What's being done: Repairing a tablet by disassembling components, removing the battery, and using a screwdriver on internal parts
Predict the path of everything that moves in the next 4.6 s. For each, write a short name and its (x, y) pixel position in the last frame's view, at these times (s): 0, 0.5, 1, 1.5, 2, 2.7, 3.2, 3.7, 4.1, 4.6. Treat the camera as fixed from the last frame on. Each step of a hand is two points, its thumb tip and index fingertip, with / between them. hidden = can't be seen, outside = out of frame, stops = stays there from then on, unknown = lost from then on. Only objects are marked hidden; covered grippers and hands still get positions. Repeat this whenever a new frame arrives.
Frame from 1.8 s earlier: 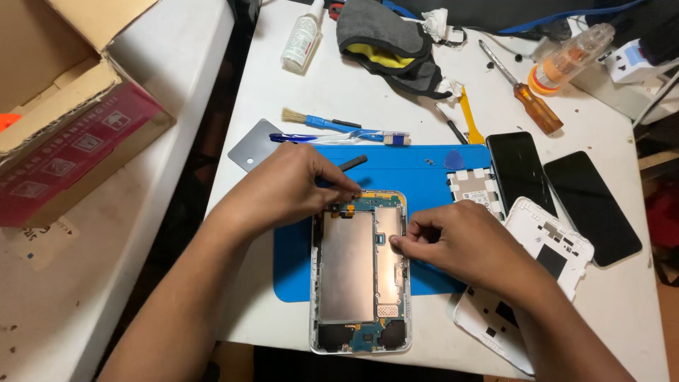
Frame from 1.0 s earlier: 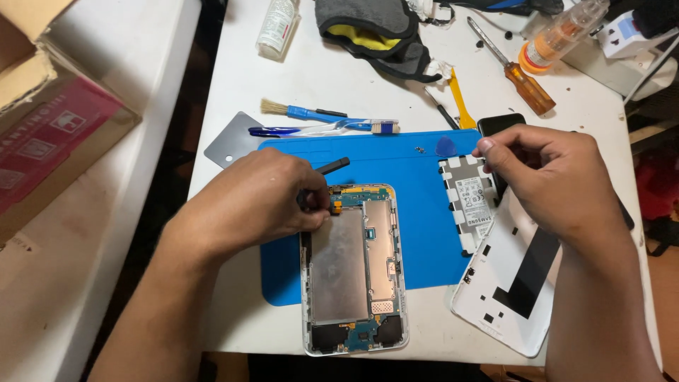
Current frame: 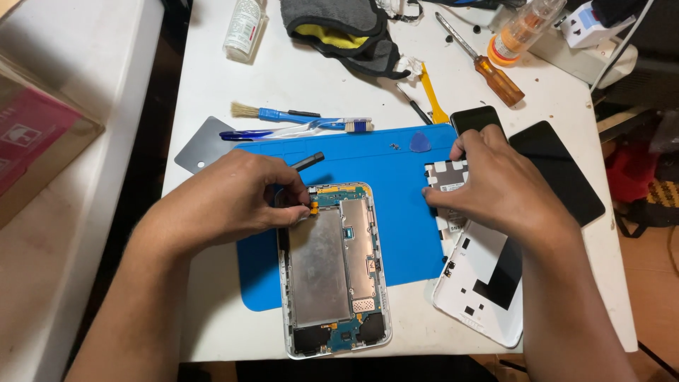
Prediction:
Samsung tablet battery: (452, 204) (468, 206) (455, 173) (424, 184) (396, 171) (270, 206) (229, 187) (221, 194) (183, 171) (129, 183)
black precision screwdriver: (300, 166) (303, 169) (300, 168) (299, 170) (294, 167) (281, 126) (272, 102) (244, 102) (133, 78) (165, 77)
white tablet back cover: (488, 267) (515, 280) (509, 267) stops
left hand: (303, 217)/(303, 211) (294, 214)/(309, 213) (295, 216)/(311, 211) (298, 211)/(309, 212) (290, 210)/(307, 211) (306, 180)/(314, 167) (308, 136)/(314, 109) (291, 120)/(289, 94) (193, 79)/(189, 56) (233, 88)/(229, 72)
right hand: (428, 196)/(453, 167) (468, 184)/(456, 149) (484, 134)/(485, 114) (464, 142)/(449, 110) (456, 150)/(461, 121) (408, 245)/(422, 242) (383, 242)/(372, 239) (350, 255)/(344, 241) (331, 225)/(332, 212) (299, 214)/(308, 204)

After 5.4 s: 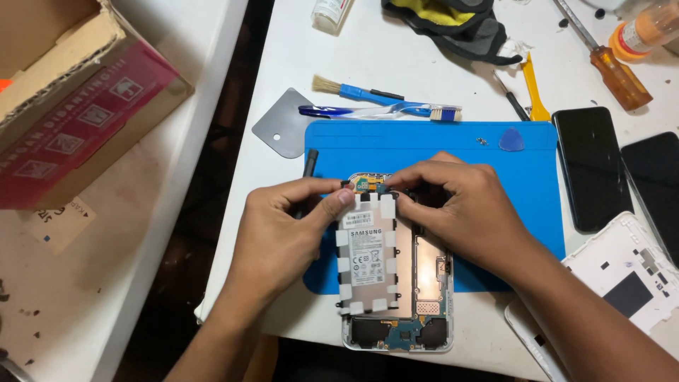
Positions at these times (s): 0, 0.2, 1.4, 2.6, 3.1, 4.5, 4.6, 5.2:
Samsung tablet battery: (367, 253) (374, 254) (390, 263) (387, 259) (386, 260) (382, 272) stops
black precision screwdriver: (308, 174) (314, 181) (333, 187) (322, 190) (321, 188) (323, 189) (312, 198) (312, 201)
left hand: (352, 194)/(353, 187) (350, 198)/(356, 186) (376, 213)/(371, 180) (362, 215)/(362, 184) (362, 216)/(365, 183) (364, 219)/(366, 191) (357, 226)/(357, 199) (356, 227)/(357, 201)
right hand: (399, 198)/(386, 185) (400, 196)/(386, 182) (397, 195)/(386, 180) (393, 195)/(382, 180) (399, 186)/(384, 176) (386, 202)/(368, 183) (383, 208)/(365, 194) (386, 206)/(377, 204)

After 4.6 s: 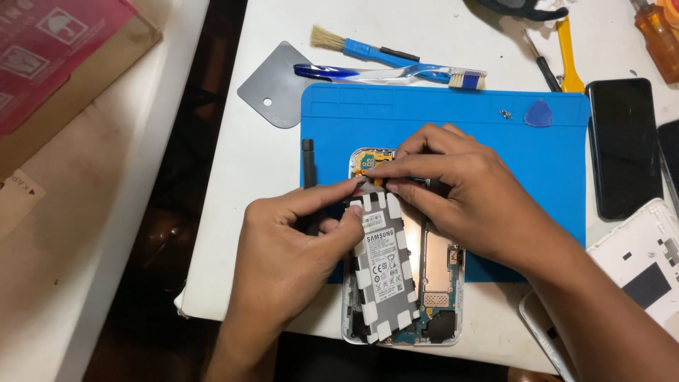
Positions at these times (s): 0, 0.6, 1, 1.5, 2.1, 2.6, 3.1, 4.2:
black precision screwdriver: (309, 175) (308, 179) (305, 178) (310, 176) (315, 178) (312, 178) (303, 180) (329, 180)
right hand: (391, 189)/(370, 172) (395, 187)/(384, 184) (388, 189)/(373, 182) (400, 197)/(395, 185) (406, 182)/(411, 161) (389, 183)/(383, 166) (391, 186)/(378, 162) (384, 190)/(376, 176)

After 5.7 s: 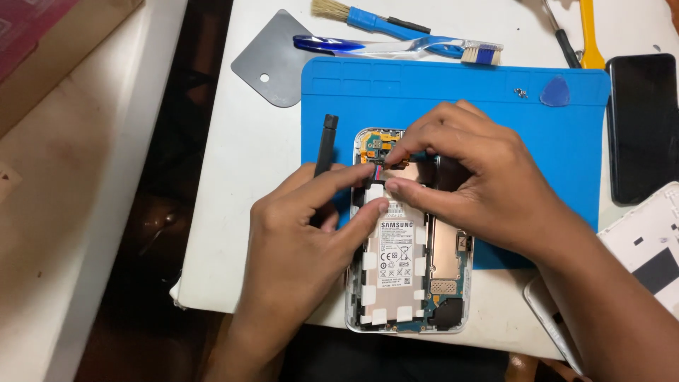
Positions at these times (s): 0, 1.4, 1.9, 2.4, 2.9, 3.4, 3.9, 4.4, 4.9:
Samsung tablet battery: (395, 253) (406, 186) (399, 203) (400, 226) (402, 230) (329, 213) (335, 218) stops
black precision screwdriver: (325, 154) (385, 214) (340, 167) (346, 182) (343, 193) (255, 177) (262, 176) stops
left hand: (382, 205)/(375, 167) (426, 252)/(427, 193) (398, 217)/(387, 161) (394, 227)/(369, 173) (400, 234)/(370, 180) (303, 201)/(279, 166) (312, 205)/(292, 166) stops
right hand: (388, 185)/(391, 164) (416, 285)/(412, 159) (430, 232)/(384, 196) (431, 219)/(432, 234) (427, 226)/(435, 243) (424, 185)/(431, 165) (385, 164)/(394, 150) (379, 171)/(383, 155) (380, 169)/(383, 155)

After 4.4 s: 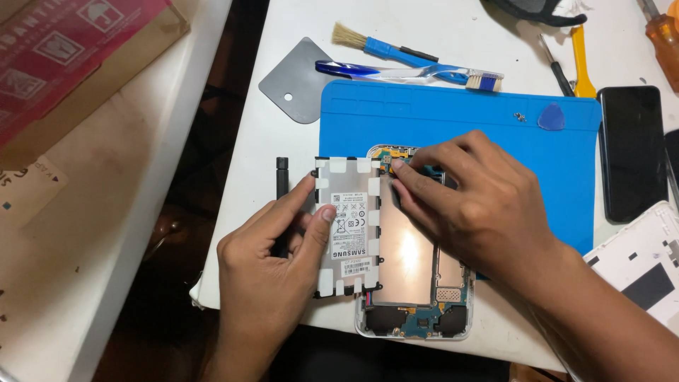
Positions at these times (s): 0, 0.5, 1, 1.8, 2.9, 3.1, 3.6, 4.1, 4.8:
right hand: (390, 182)/(394, 168) (390, 181)/(394, 168) (396, 182)/(405, 167) (404, 184)/(410, 156) (417, 173)/(406, 160) (415, 177)/(403, 166) (399, 188)/(398, 167) (397, 176)/(393, 161) (396, 172)/(405, 169)

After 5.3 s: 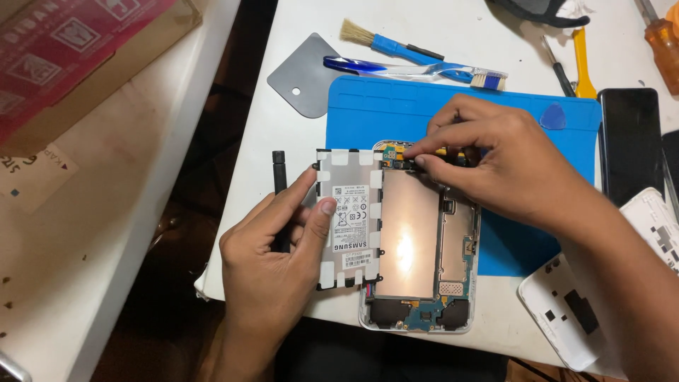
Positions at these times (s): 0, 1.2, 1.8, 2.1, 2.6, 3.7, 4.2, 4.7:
right hand: (420, 160)/(403, 154) (409, 177)/(408, 163) (421, 180)/(424, 155) (423, 181)/(417, 159) (419, 175)/(422, 165) (411, 182)/(397, 158) (400, 169)/(405, 160) (404, 168)/(414, 168)

